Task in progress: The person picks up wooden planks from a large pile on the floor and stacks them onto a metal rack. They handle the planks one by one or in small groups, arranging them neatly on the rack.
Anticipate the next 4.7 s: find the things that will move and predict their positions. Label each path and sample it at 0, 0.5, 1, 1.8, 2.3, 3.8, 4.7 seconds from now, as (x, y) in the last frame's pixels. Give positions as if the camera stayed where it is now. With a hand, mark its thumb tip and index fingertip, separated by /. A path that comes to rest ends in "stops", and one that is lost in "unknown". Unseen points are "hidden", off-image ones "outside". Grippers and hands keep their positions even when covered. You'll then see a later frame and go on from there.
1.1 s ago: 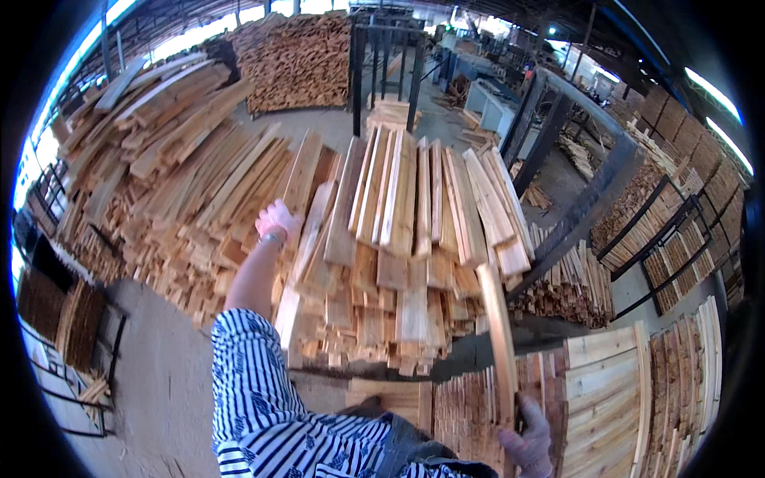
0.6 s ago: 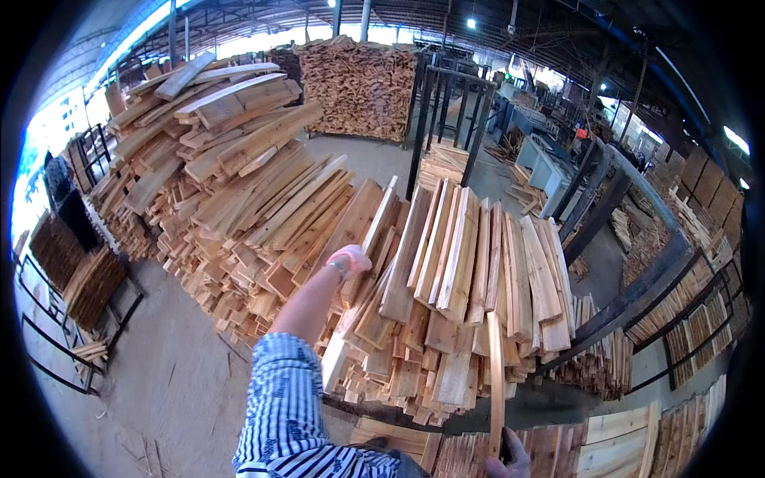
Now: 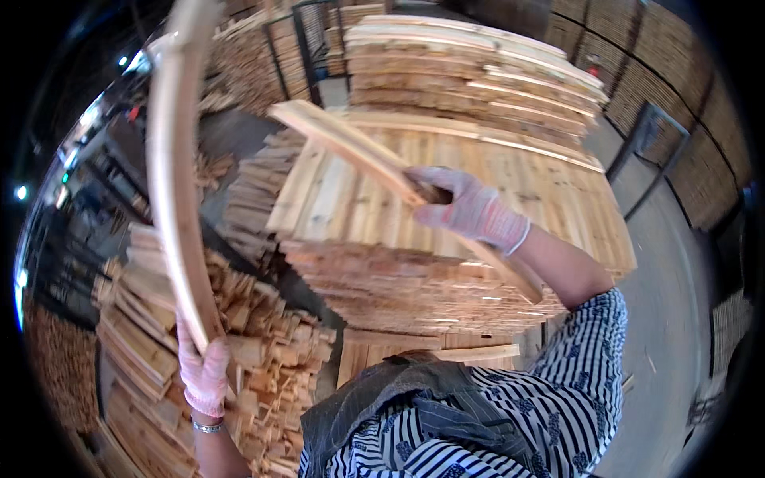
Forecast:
narrow wooden plank: (409, 188) (528, 212) (542, 217) (555, 233) (502, 229) hidden hidden
wide pale wooden plank: (174, 185) (380, 214) (395, 223) (401, 230) (346, 224) hidden hidden
left hand: (215, 341)/(186, 298) (354, 236)/(347, 195) (403, 241)/(396, 202) (384, 245)/(388, 203) (414, 233)/(391, 203) outside unknown
right hand: (425, 216)/(420, 178) (551, 245)/(547, 219) (557, 244)/(553, 217) (597, 249)/(576, 226) (500, 279)/(473, 254) (170, 376)/(156, 350) (175, 382)/(162, 359)

